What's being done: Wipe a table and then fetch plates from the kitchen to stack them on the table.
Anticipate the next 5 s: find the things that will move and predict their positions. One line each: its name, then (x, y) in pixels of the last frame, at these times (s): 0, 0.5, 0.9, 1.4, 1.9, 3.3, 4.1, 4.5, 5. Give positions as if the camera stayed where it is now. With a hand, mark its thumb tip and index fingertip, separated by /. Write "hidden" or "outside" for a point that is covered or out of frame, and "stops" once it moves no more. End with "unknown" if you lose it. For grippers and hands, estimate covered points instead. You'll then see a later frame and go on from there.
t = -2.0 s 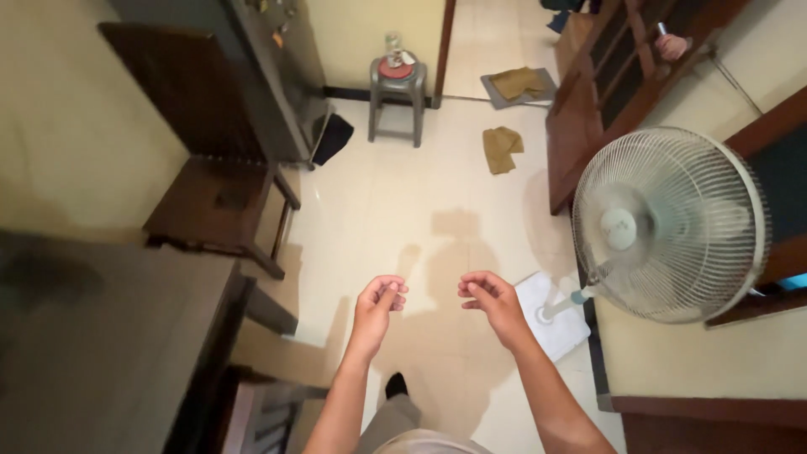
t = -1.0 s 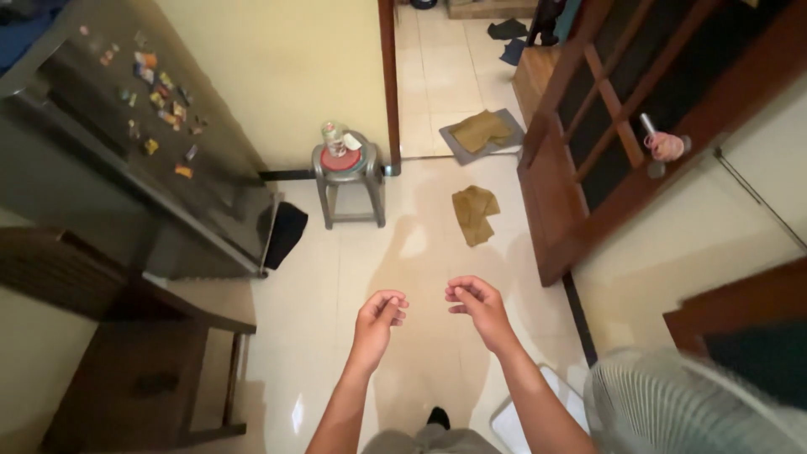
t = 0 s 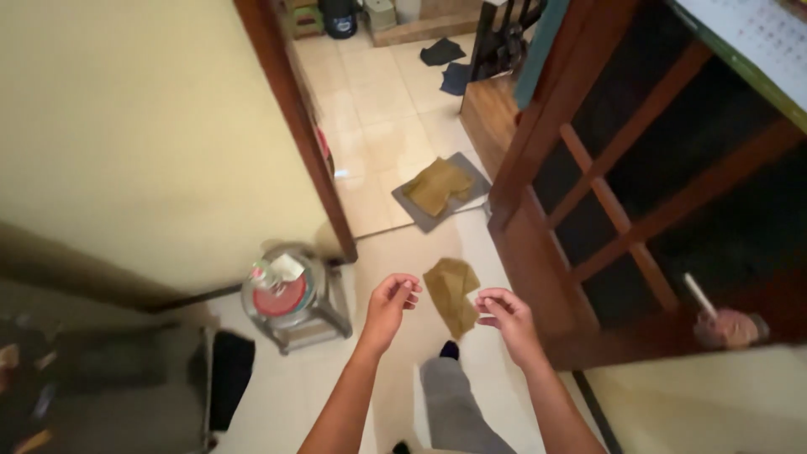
left hand: (408, 282)/(417, 284) (422, 160)/(428, 160) (380, 101)/(385, 101) (361, 14)/(366, 15) outside outside outside outside outside
right hand: (489, 300)/(481, 296) (470, 155)/(464, 155) (421, 80)/(416, 81) (401, 20)/(397, 22) outside outside outside outside outside

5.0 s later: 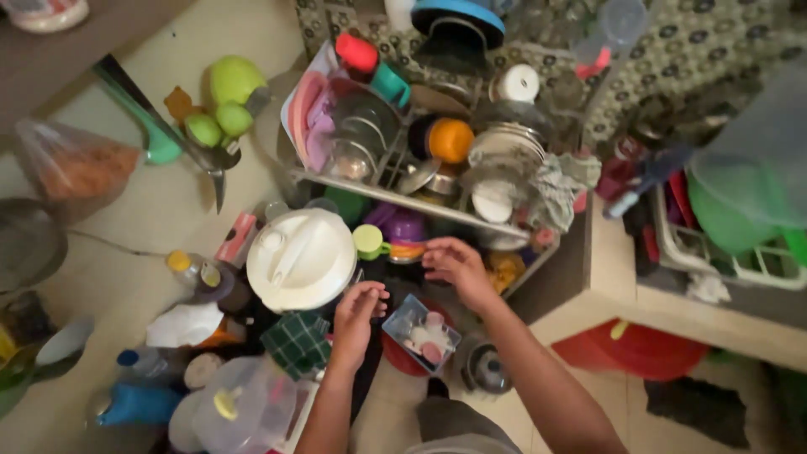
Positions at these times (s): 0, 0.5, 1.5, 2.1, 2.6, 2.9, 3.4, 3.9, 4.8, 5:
blue plate with white inside: (458, 14) (458, 14) (462, 12) (460, 9) (463, 8) (467, 7) (472, 13) (474, 44) (335, 425) outside
left hand: (374, 292)/(380, 288) (376, 248)/(382, 245) (359, 240)/(365, 238) (358, 244)/(363, 242) (358, 246)/(363, 243) (359, 247)/(365, 245) (362, 252)/(368, 249) (363, 253)/(370, 248) (271, 444)/(292, 412) outside
right hand: (438, 254)/(431, 246) (486, 40)/(476, 46) (483, 11)/(478, 14) (490, 3)/(480, 8) outside/(477, 5) (485, 3)/(486, 12) (492, 17)/(496, 25) (505, 83)/(513, 77) (414, 431)/(405, 399) outside/(398, 438)

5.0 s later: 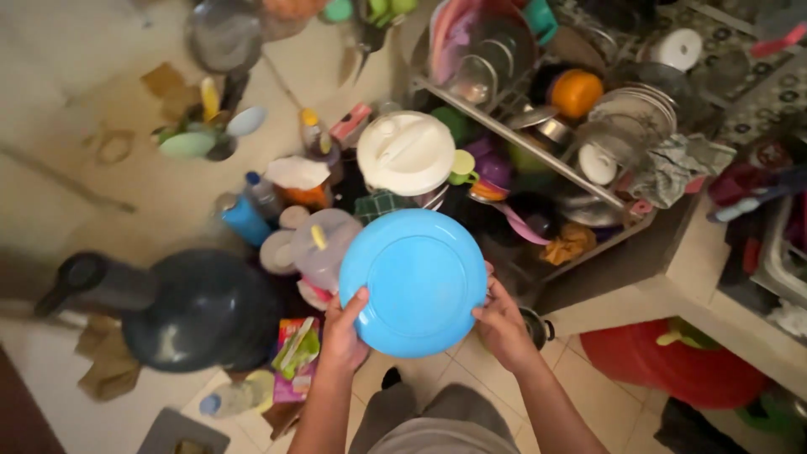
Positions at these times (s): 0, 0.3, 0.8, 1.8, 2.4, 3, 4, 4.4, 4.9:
blue plate with white inside: (412, 282) (391, 350) outside outside outside outside outside outside outside
left hand: (362, 292)/(369, 278) (351, 384)/(355, 361) outside outside outside outside outside outside outside
right hand: (476, 310)/(471, 278) (451, 353)/(446, 320) outside/(320, 438) outside outside outside outside outside outside

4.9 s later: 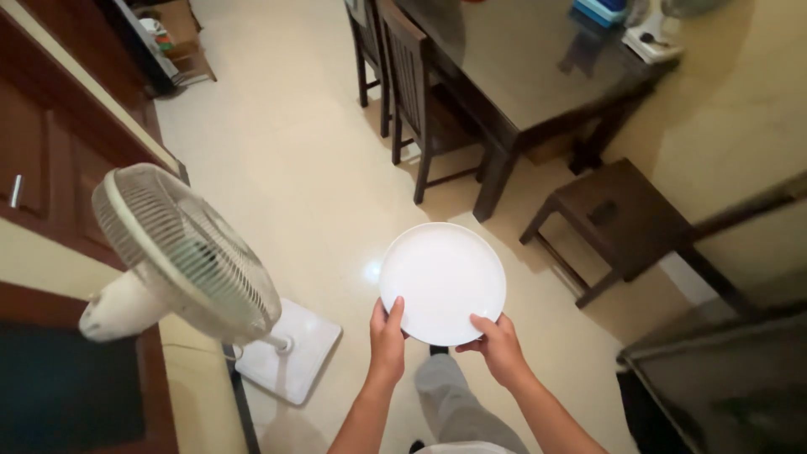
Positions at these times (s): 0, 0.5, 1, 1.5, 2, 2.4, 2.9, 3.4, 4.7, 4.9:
blue plate with white inside: (443, 284) (411, 125) (350, 50) outside outside outside outside outside outside outside
left hand: (396, 299)/(400, 289) (354, 146)/(370, 147) (302, 68)/(318, 71) outside outside outside outside outside outside outside
right hand: (476, 316)/(470, 307) (439, 147)/(434, 148) (377, 59)/(377, 63) (361, 5)/(361, 12) outside outside outside outside outside outside

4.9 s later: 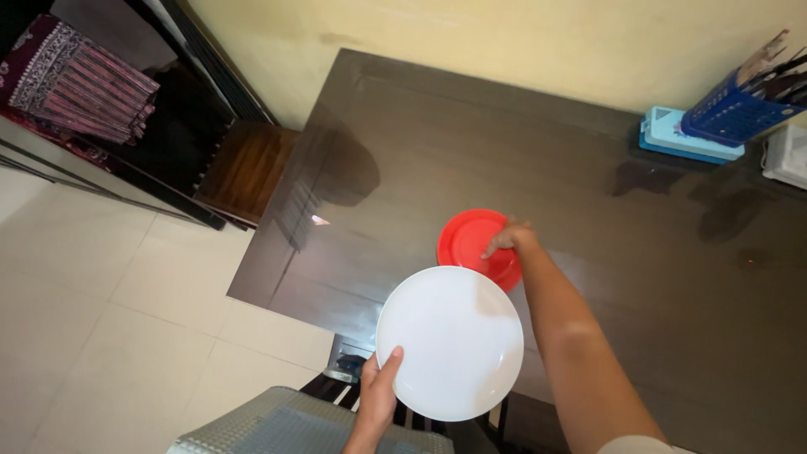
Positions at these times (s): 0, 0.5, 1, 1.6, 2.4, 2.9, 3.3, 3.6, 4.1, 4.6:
blue plate with white inside: (450, 343) (449, 341) (446, 338) (464, 346) (463, 356) (444, 342) (439, 326) (429, 316) (442, 281) (495, 207)
red plate: (480, 250) (495, 275) (527, 338) (540, 376) (523, 244) (493, 212) (492, 212) (476, 235) stops
left hand: (397, 350)/(409, 343) (398, 350)/(408, 343) (392, 361)/(404, 349) (404, 375)/(416, 359) (406, 370)/(416, 361) (394, 354)/(404, 346) (393, 357)/(404, 343) (386, 361)/(397, 344) (397, 337)/(409, 318) (409, 314)/(419, 311)
right hand: (482, 255)/(507, 223) (485, 288)/(507, 247) (506, 332)/(552, 314) (527, 384)/(548, 421) (497, 287)/(505, 265) (481, 252)/(473, 238) (499, 250)/(485, 247) (490, 319)/(475, 301) (476, 346)/(473, 319) (493, 253)/(501, 235)

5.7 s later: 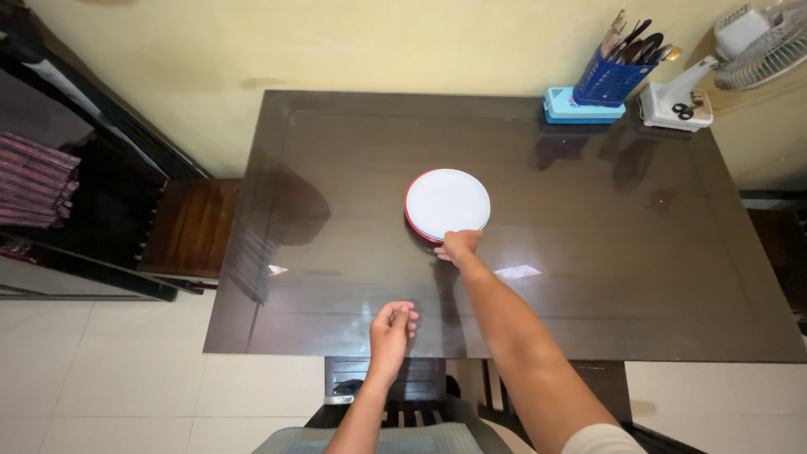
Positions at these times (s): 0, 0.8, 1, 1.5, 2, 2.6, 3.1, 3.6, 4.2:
left hand: (405, 307)/(413, 307) (403, 307)/(411, 305) (403, 306)/(411, 304) (418, 332)/(428, 330) (624, 440)/(631, 439) outside outside outside outside
right hand: (450, 235)/(469, 233) (440, 261)/(443, 256) (433, 281)/(430, 282) (489, 364)/(491, 375) outside outside outside outside outside

